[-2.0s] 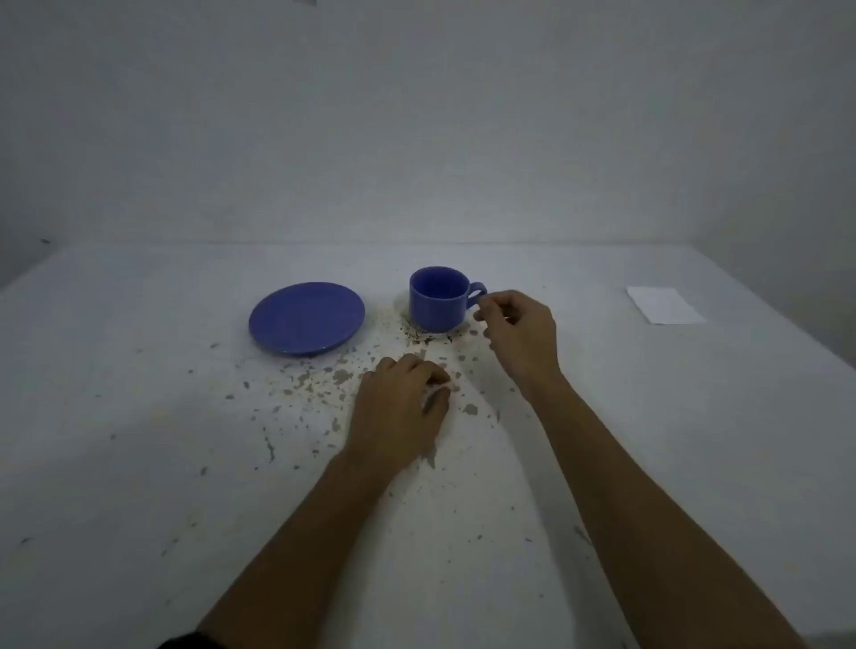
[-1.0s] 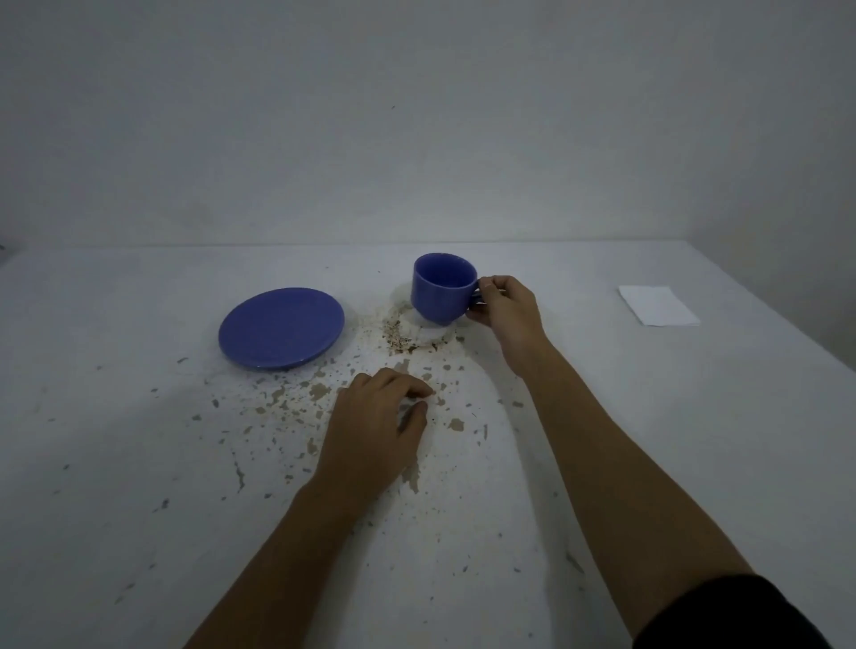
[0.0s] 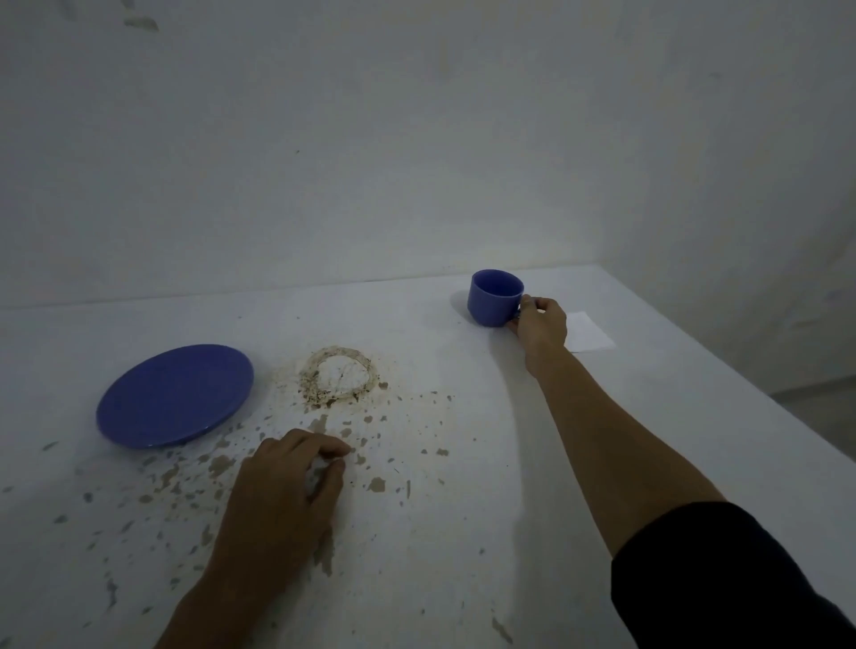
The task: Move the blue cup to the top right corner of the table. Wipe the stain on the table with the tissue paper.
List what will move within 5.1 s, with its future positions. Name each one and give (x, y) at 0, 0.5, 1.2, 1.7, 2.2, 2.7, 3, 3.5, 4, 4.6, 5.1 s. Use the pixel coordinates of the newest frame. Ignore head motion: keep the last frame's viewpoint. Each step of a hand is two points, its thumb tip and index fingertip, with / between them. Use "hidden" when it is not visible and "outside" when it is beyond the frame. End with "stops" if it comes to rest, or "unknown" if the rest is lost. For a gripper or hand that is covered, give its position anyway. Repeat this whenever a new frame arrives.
white tissue paper: (586, 332) (566, 331) (537, 330) (296, 393) (309, 400) (313, 402) (331, 406) (341, 439) (390, 390) (398, 393) (413, 386)
left hand: (335, 459)/(341, 456) (395, 458)/(398, 455) (501, 454)/(510, 450) (301, 405)/(313, 400) (303, 410)/(320, 411) (291, 394)/(320, 403) (298, 405)/(319, 409) (288, 411)/(290, 400) (310, 425)/(313, 410) (333, 454)/(340, 441) (321, 450)/(331, 443)
right hand: (529, 301)/(528, 301) (553, 316)/(567, 308) (558, 343)/(553, 347) (336, 390)/(329, 392) (334, 419)/(326, 417) (335, 410)/(326, 394) (361, 383)/(341, 385) (351, 418)/(347, 411) (374, 419)/(377, 389) (361, 413)/(379, 383) (383, 401)/(391, 369)

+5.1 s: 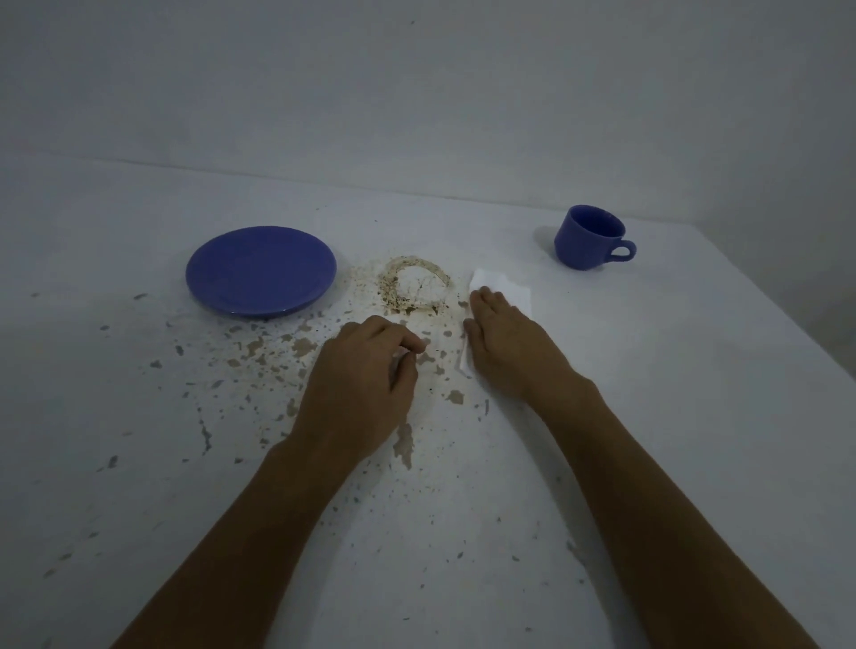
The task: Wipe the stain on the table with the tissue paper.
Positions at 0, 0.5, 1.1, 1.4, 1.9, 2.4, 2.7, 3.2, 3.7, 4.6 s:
white tissue paper: (496, 310) (472, 299) (458, 298) (463, 298) (474, 300) (471, 278) (453, 283) (438, 275) (428, 274) (446, 263)
right hand: (467, 319)/(474, 289) (452, 312)/(451, 284) (436, 317)/(430, 293) (447, 314)/(439, 289) (457, 314)/(453, 283) (452, 293)/(451, 268) (444, 302)/(431, 280) (429, 290)/(427, 278) (426, 285)/(422, 266) (455, 283)/(442, 248)

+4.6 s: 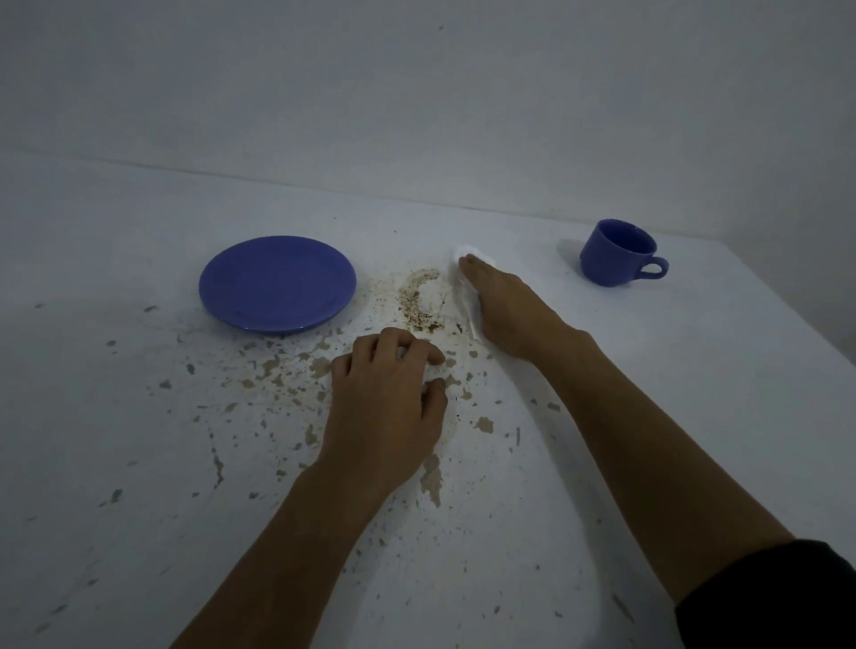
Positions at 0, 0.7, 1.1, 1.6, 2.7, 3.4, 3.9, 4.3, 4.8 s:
white tissue paper: (469, 278) (447, 264) (449, 264) (416, 262) (402, 274) (449, 298) (465, 285) (454, 306) (435, 302)
right hand: (480, 299)/(466, 262) (461, 297)/(445, 272) (470, 300)/(450, 273) (449, 301)/(422, 272) (440, 306)/(407, 282) (470, 276)/(441, 267) (484, 308)/(467, 298) (467, 321)/(454, 313) (445, 344)/(430, 321)

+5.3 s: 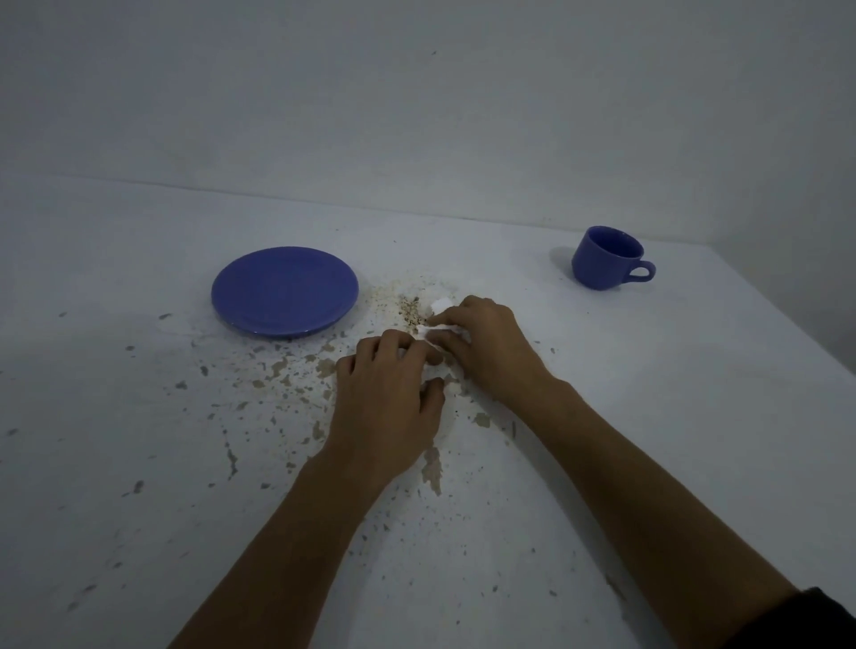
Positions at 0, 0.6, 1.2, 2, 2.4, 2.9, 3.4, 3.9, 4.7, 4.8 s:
white tissue paper: (443, 312) (449, 314) (440, 300) (408, 313) (404, 294) (435, 311) (423, 324) (424, 296) (421, 324) (432, 278)
left hand: (433, 376)/(432, 356) (436, 374)/(435, 354) (392, 362)/(403, 345) (399, 360)/(402, 346) (401, 358)/(402, 344) stops
right hand: (431, 330)/(433, 320) (470, 322)/(449, 316) (467, 316)/(444, 309) (415, 318)/(404, 303) (422, 324)/(400, 308) (486, 286)/(475, 280) (417, 320)/(421, 331) (441, 300)/(431, 298) (450, 313)/(426, 308) (463, 276)/(446, 264)

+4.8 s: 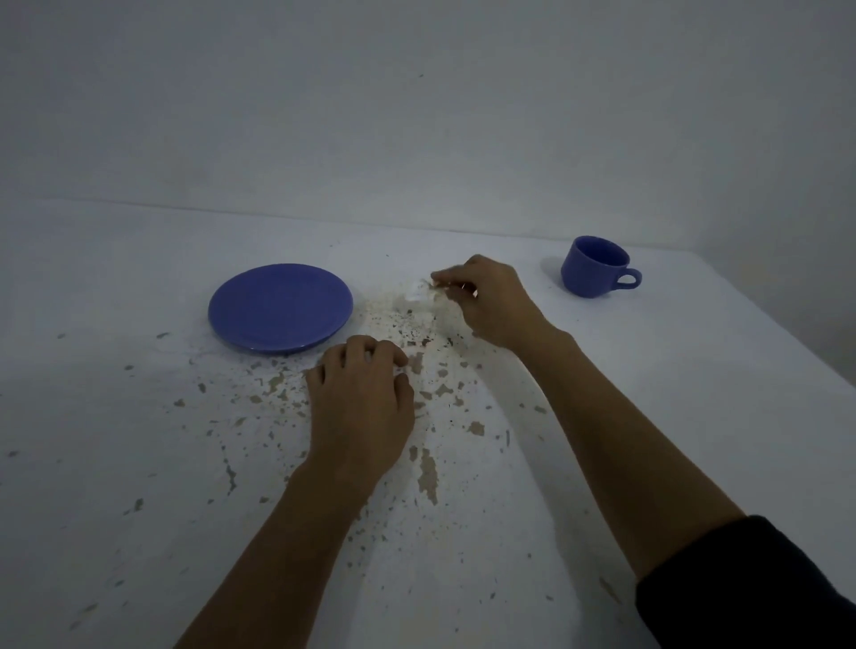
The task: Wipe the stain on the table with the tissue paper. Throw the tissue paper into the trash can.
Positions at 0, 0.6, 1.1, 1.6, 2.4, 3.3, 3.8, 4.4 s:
white tissue paper: (424, 290) (411, 303) (446, 329) (419, 340) hidden (501, 374) (854, 582) outside
left hand: (401, 370)/(399, 356) (402, 371)/(399, 358) (402, 371)/(397, 357) (400, 373)/(395, 359) (389, 365)/(387, 353) (392, 380)/(417, 366) (767, 623)/(801, 628) outside
right hand: (455, 288)/(437, 276) (438, 313)/(420, 309) (472, 336)/(471, 341) (430, 345)/(408, 327) (408, 318)/(396, 311) (505, 365)/(489, 355) (852, 570)/(823, 530) outside

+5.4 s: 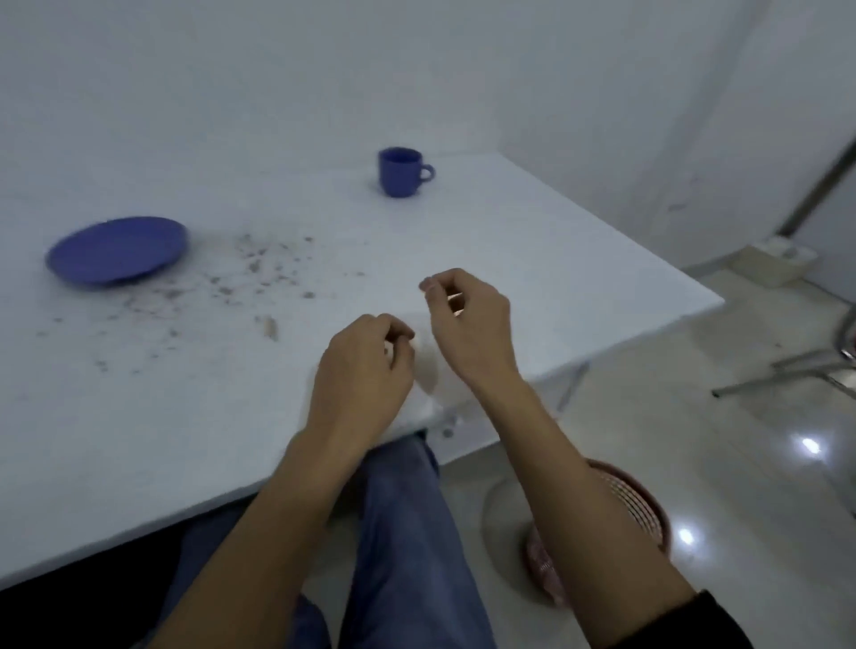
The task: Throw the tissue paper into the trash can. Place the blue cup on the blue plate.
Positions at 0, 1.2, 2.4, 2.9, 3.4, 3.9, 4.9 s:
blue cup: (400, 173) (400, 173) (400, 173) (400, 173) (401, 171) (390, 172) (259, 211)
blue plate: (118, 250) (111, 237) (255, 225) stops
left hand: (403, 335)/(412, 331) (95, 275)/(73, 260) (179, 216)/(186, 224) (320, 295)/(327, 290) (321, 297)/(325, 297) (321, 291)/(326, 292) (309, 286)/(319, 294)
right hand: (434, 284)/(424, 291) (209, 308)/(200, 301) (241, 279)/(239, 284) (386, 199)/(392, 196) (428, 161)/(431, 165) (415, 169)/(413, 178) (294, 197)/(288, 196)

